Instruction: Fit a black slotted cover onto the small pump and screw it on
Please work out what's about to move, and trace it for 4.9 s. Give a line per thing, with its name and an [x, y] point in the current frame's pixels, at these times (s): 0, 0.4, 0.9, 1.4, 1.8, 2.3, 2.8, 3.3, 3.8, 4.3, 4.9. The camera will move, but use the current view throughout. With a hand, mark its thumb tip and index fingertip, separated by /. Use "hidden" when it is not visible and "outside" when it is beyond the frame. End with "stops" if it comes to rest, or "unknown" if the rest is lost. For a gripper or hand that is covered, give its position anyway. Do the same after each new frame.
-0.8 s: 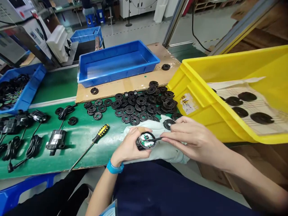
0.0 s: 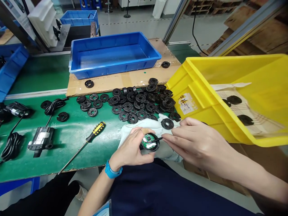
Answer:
black round slotted cover: [92, 112] [92, 112] [92, 112] [92, 112] [92, 112] [92, 112] [92, 112] [91, 116] [79, 122] [77, 128] [99, 126]
left hand: [153, 154]/[157, 135] [158, 152]/[156, 134] [159, 150]/[156, 133] [162, 152]/[151, 123] [161, 150]/[154, 130] [166, 163]/[149, 123] [97, 117]/[91, 113] [93, 119]/[94, 111] [86, 125]/[79, 117] [80, 131]/[75, 124] [102, 130]/[99, 117]
right hand: [167, 135]/[168, 144] [169, 138]/[166, 143] [172, 137]/[163, 141] [170, 135]/[164, 137] [171, 137]/[164, 139] [169, 138]/[162, 140] [168, 137]/[163, 141] [166, 138]/[165, 143] [167, 137]/[169, 147] stops

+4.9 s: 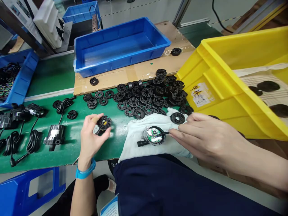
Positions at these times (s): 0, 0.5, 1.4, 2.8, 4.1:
small black pump with coiled cable: [154, 136] [155, 136] [156, 135] [157, 135] [161, 138]
black round slotted cover: [104, 123] [122, 121] [120, 110] [136, 130] [160, 135]
left hand: [108, 126]/[104, 114] [123, 127]/[125, 118] [121, 117]/[113, 108] [132, 133]/[127, 130] [166, 143]/[162, 127]

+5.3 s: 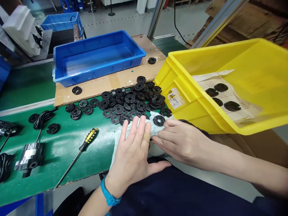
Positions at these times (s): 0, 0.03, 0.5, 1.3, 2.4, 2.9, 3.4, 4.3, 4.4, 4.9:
small black pump with coiled cable: hidden hidden hidden [149, 143] [137, 140] [136, 137] [133, 133] [143, 146] [142, 146] [140, 148]
black round slotted cover: hidden hidden hidden hidden [141, 144] [139, 138] [135, 133] [144, 148] stops
left hand: [168, 160]/[149, 123] [169, 160]/[148, 122] [159, 149]/[146, 123] [147, 139]/[143, 122] [138, 143]/[126, 125] [143, 144]/[137, 120] [141, 139]/[134, 118] [140, 143]/[141, 128] [139, 141]/[140, 127] [136, 139]/[136, 127]
right hand: [156, 140]/[160, 146] [156, 140]/[161, 146] [160, 138]/[162, 145] [156, 154]/[155, 143] [143, 139]/[134, 128] [143, 139]/[137, 136] unknown

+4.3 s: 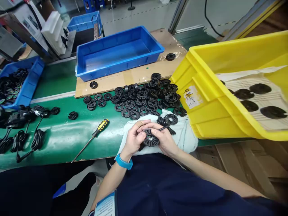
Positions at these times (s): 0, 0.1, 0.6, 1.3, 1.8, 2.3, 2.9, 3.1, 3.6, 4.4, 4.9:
yellow and black screwdriver: [94, 136] [94, 136] [94, 136] [106, 158] [116, 158] [127, 148] [139, 143] [131, 154] [101, 133] [96, 130] [96, 130]
left hand: [147, 133]/[150, 122] [147, 132]/[150, 121] [144, 129]/[145, 120] [109, 159]/[103, 148] [119, 159]/[117, 147] [127, 154]/[130, 137] [132, 151]/[141, 137] [130, 156]/[140, 146] [104, 137]/[102, 125] [148, 134]/[145, 121] [148, 136]/[142, 121]
right hand: [150, 129]/[142, 131] [148, 131]/[141, 131] [145, 133]/[140, 130] [148, 130]/[140, 131] [149, 130]/[140, 131] [139, 146]/[138, 125] [140, 143]/[134, 128] [139, 144]/[133, 126] [139, 143]/[135, 124] [152, 145]/[149, 121] [154, 138]/[146, 126]

